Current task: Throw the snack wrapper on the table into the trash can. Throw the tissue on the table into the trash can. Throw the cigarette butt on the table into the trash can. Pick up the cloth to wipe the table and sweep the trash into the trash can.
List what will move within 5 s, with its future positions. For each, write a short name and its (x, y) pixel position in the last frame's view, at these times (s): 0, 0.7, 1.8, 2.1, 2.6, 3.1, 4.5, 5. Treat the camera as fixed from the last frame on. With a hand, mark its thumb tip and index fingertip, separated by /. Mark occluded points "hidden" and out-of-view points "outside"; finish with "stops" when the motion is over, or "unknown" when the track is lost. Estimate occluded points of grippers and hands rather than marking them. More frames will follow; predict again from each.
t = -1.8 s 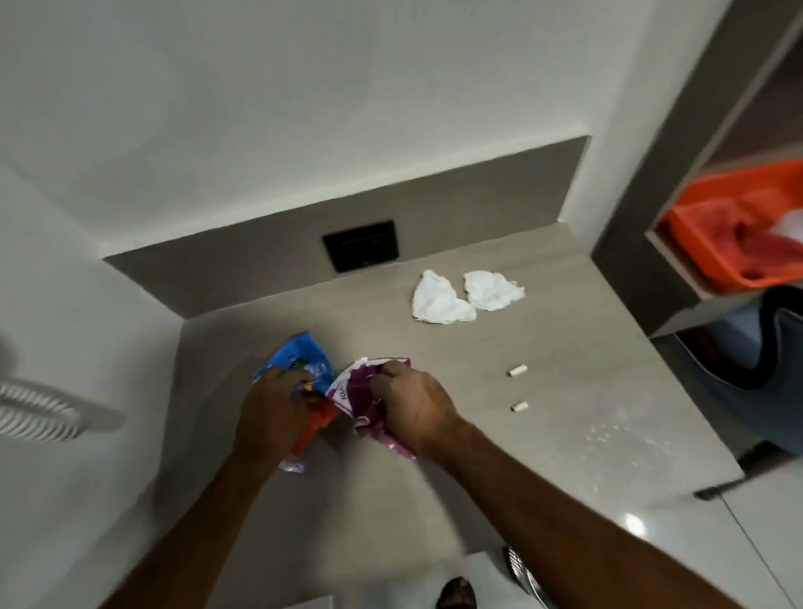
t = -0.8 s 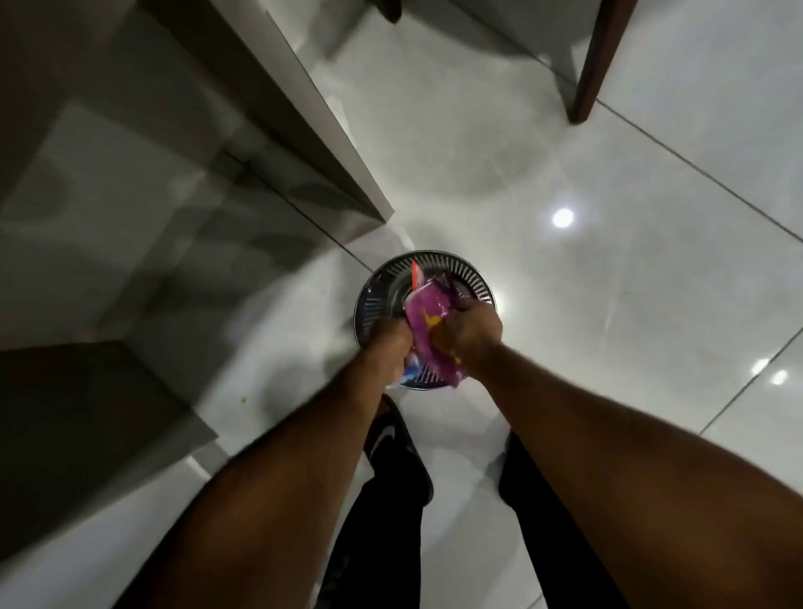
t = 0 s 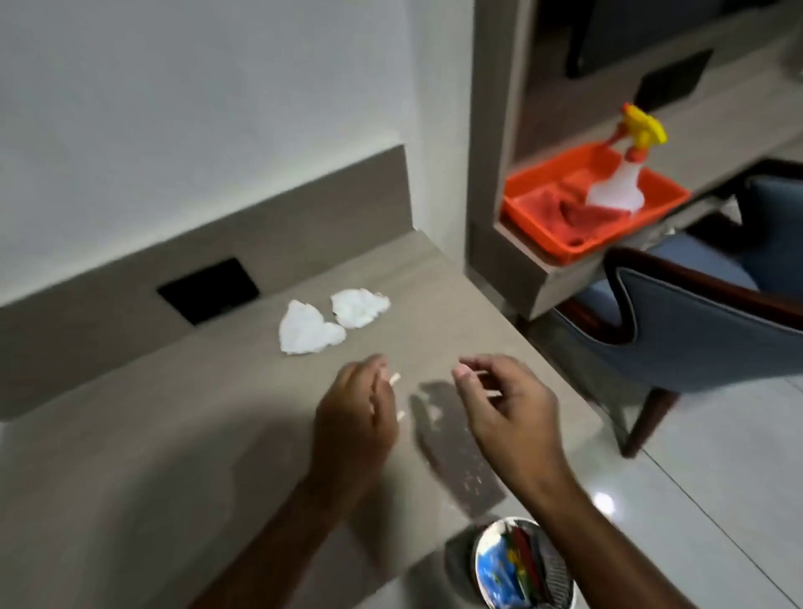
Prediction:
larger crumpled white tissue: (307, 329) (415, 400) (480, 537) (489, 556) (489, 556) (489, 556) hidden hidden
smaller crumpled white tissue: (359, 306) (470, 371) hidden hidden hidden hidden hidden hidden
white cigarette butt: (400, 416) (400, 416) (400, 416) (400, 425) (400, 442) (400, 462) hidden hidden
red cleaning cloth: (567, 215) (567, 215) (567, 215) (567, 215) (567, 215) (567, 215) (567, 215) (552, 203)
left hand: (377, 377)/(381, 358) (404, 411)/(418, 403) (604, 526)/(601, 505) (397, 397)/(381, 390) (379, 419)/(380, 420) (407, 450)/(405, 445) (514, 285)/(473, 270) (490, 305)/(442, 281)
right hand: (459, 369)/(455, 363) (465, 404)/(459, 388) (635, 537)/(634, 533) (429, 388)/(428, 368) (408, 391)/(401, 386) (468, 438)/(462, 435) (606, 288)/(600, 267) unknown

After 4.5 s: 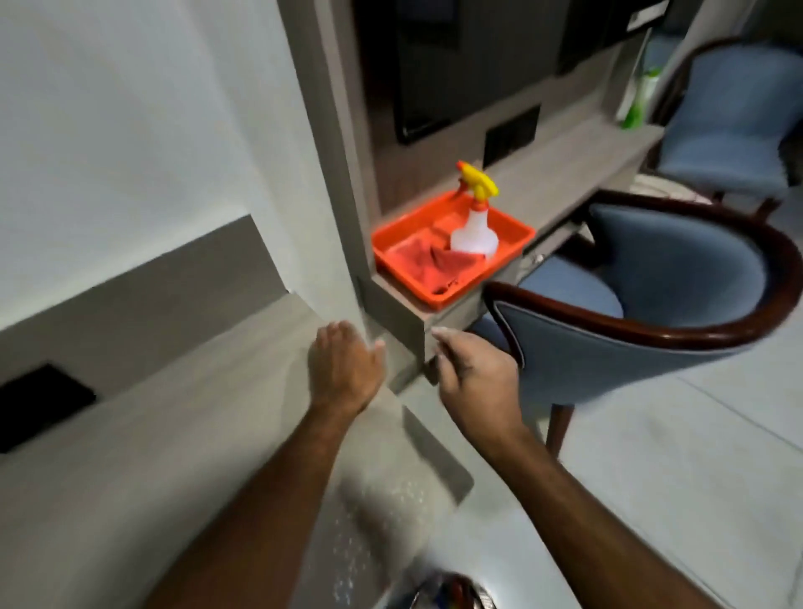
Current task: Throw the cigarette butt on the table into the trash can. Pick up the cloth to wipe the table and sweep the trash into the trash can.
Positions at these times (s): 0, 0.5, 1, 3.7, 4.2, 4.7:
red cleaning cloth: (433, 264) (418, 253) (402, 242) outside outside outside
round metal trash can: (449, 594) hidden hidden outside outside outside
left hand: (378, 347)/(340, 335) (365, 367)/(317, 346) (365, 363)/(316, 343) outside unknown

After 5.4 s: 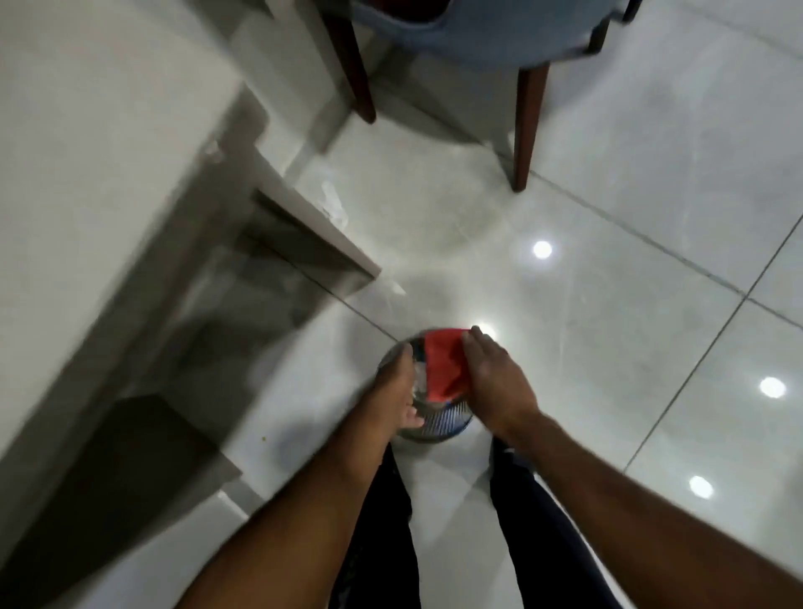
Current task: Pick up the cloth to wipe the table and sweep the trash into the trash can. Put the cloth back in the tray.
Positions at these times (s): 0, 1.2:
red cleaning cloth: (447, 364) outside
left hand: (417, 347)/(425, 373) outside
right hand: (475, 391)/(473, 340) outside

